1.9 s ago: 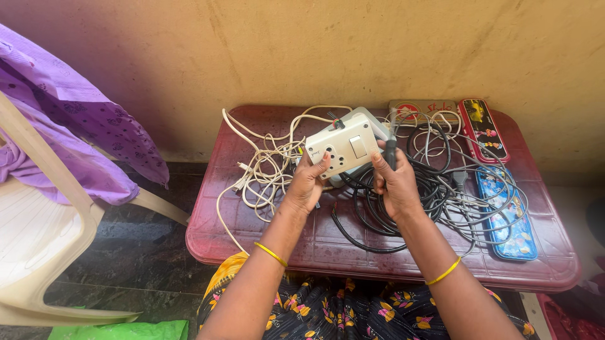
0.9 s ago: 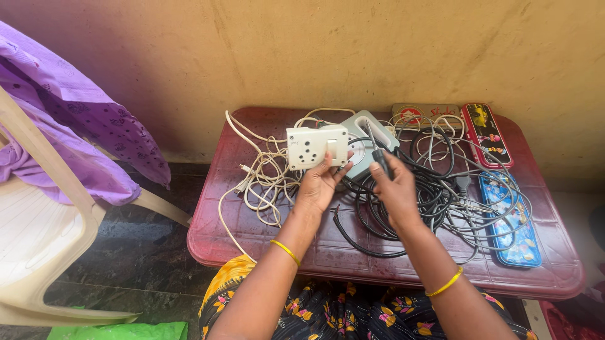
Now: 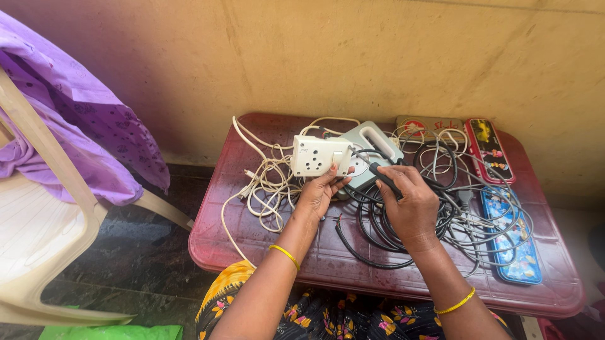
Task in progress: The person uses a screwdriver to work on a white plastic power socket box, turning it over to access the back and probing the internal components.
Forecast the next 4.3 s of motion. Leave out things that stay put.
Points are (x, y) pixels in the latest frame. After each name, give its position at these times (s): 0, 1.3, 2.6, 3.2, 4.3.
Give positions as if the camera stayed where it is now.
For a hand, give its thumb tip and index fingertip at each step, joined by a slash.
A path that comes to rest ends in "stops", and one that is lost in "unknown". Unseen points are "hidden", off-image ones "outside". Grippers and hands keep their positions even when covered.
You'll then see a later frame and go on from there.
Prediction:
white socket box: (321, 157) (315, 153) (308, 151) (305, 149) (303, 147)
left hand: (333, 167)/(338, 160) (328, 166)/(327, 155) (314, 157)/(318, 146) (316, 161)/(310, 146) (308, 154)/(312, 145)
right hand: (378, 181)/(381, 167) (391, 178)/(399, 169) (385, 179)/(387, 172) (375, 183)/(382, 172) (384, 183)/(382, 173)

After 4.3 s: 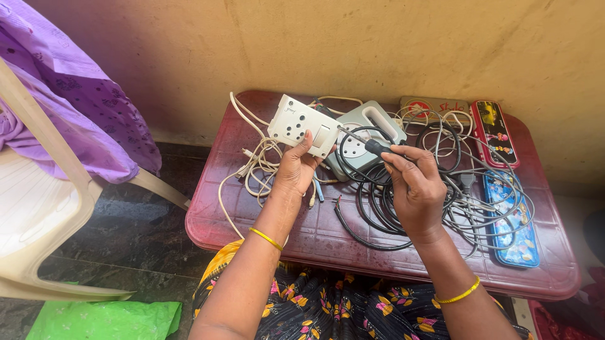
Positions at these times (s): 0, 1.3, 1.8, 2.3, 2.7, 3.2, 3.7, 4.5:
black-handled screwdriver: (375, 147) (376, 149) (375, 148) (378, 149) (379, 147) (404, 130) (377, 146) (375, 149)
right hand: (388, 163)/(386, 152) (386, 164)/(387, 152) (385, 161)/(399, 144) (388, 165)/(396, 154) (389, 162)/(395, 148) (423, 149)/(414, 144) (392, 163)/(390, 152) (387, 164)/(386, 153)

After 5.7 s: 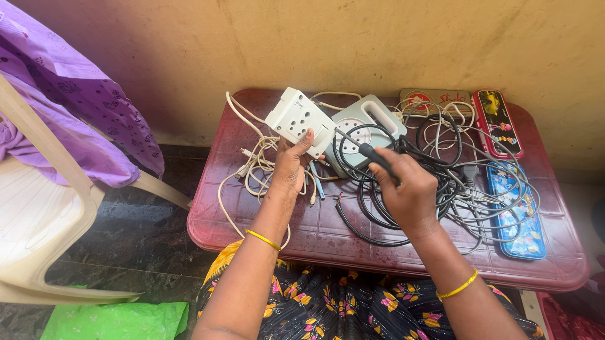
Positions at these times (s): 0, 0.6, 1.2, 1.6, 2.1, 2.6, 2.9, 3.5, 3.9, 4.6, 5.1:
white socket box: (301, 123) (295, 126) (295, 126) (296, 125) (299, 126) (298, 125) (298, 124) (298, 125) (298, 125) (298, 127) (319, 135)
black-handled screwdriver: (369, 151) (373, 143) (367, 148) (364, 151) (372, 151) (372, 150) (375, 152) (375, 148) (372, 149) (372, 150) (388, 143)
left hand: (311, 132)/(305, 121) (300, 131)/(301, 119) (300, 133)/(298, 122) (303, 133)/(300, 121) (308, 137)/(302, 121) (306, 135)/(305, 120) (302, 131)/(302, 119) (302, 131)/(302, 120) (304, 132)/(303, 120) (306, 135)/(308, 122) (321, 143)/(319, 129)
right hand: (379, 163)/(380, 149) (386, 161)/(386, 141) (380, 168)/(376, 149) (373, 167)/(377, 150) (383, 166)/(383, 155) (382, 165)/(385, 153) (401, 149)/(385, 149) (387, 162)/(384, 151) (381, 164)/(378, 154) (385, 159)/(384, 150) (398, 161)/(402, 148)

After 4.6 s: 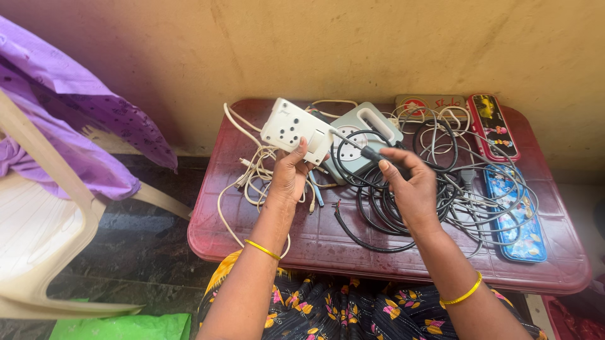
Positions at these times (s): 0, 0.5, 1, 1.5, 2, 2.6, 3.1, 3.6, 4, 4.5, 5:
white socket box: (297, 131) (317, 139) (330, 145) (329, 144) (326, 142) (328, 142) (328, 142) (326, 142) stops
black-handled screwdriver: (371, 153) (385, 146) (382, 146) (384, 146) (366, 149) (373, 144) (372, 145) (390, 147) (376, 148) (379, 152) (383, 141)
left hand: (305, 139)/(306, 126) (320, 147)/(318, 133) (337, 158)/(330, 138) (338, 159)/(329, 138) (330, 150)/(324, 136) (333, 154)/(326, 136) (333, 154)/(326, 137) (337, 162)/(326, 136) (335, 159)/(323, 134) (338, 159)/(327, 135) (330, 150)/(323, 132)
right hand: (384, 162)/(382, 153) (396, 164)/(400, 151) (391, 164)/(393, 151) (391, 163)/(398, 151) (380, 172)/(375, 159) (386, 167)/(385, 155) (385, 168)/(385, 154) (414, 153)/(411, 147) (386, 166)/(397, 150) (400, 158)/(386, 170) (397, 157)/(396, 144)

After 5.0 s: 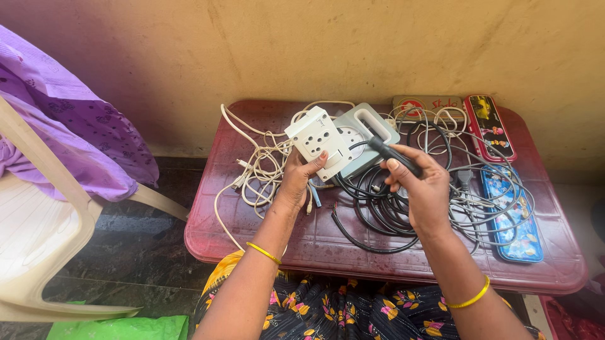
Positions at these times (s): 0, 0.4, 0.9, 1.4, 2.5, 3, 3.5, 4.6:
white socket box: (319, 143) (324, 146) (327, 146) (322, 145) (323, 145) (323, 145) (307, 139) (311, 138)
black-handled screwdriver: (378, 145) (374, 151) (375, 150) (373, 151) (378, 150) (376, 165) (383, 162) (374, 173)
left hand: (326, 155)/(318, 136) (332, 160)/(324, 139) (335, 163)/(326, 140) (332, 161)/(322, 139) (334, 161)/(323, 140) (330, 156)/(324, 139) (313, 148)/(310, 133) (324, 155)/(312, 136)
right hand: (392, 161)/(392, 148) (384, 167)/(393, 150) (384, 169)/(393, 152) (383, 171)/(390, 153) (390, 166)/(389, 156) (390, 162)/(374, 157) (386, 176)/(390, 158) (375, 183)/(377, 168)

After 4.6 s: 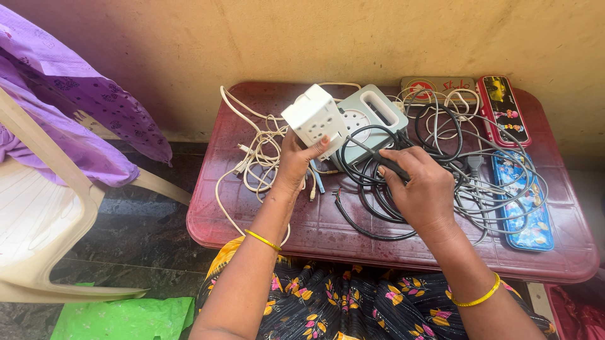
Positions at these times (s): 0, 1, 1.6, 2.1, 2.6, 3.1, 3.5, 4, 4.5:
white socket box: (315, 121) (300, 117) (300, 118) (298, 117) (299, 117) (300, 116) (303, 116) (294, 117) (296, 116)
black-handled screwdriver: (380, 158) (375, 148) (372, 148) (372, 143) (371, 145) (374, 144) (379, 146) (368, 147) (380, 143)
left hand: (328, 140)/(316, 119) (309, 128)/(300, 113) (306, 125)/(302, 112) (308, 126)/(298, 111) (309, 127)/(298, 111) (315, 131)/(304, 112) (318, 135)/(308, 117) (299, 125)/(297, 107) (301, 126)/(299, 112)
right hand: (381, 169)/(384, 152) (379, 159)/(391, 150) (381, 162)/(386, 148) (383, 159)/(378, 145) (382, 162)/(374, 149) (384, 159)/(381, 146) (390, 152)/(393, 144) (394, 151)/(380, 151) (388, 157)/(394, 145)

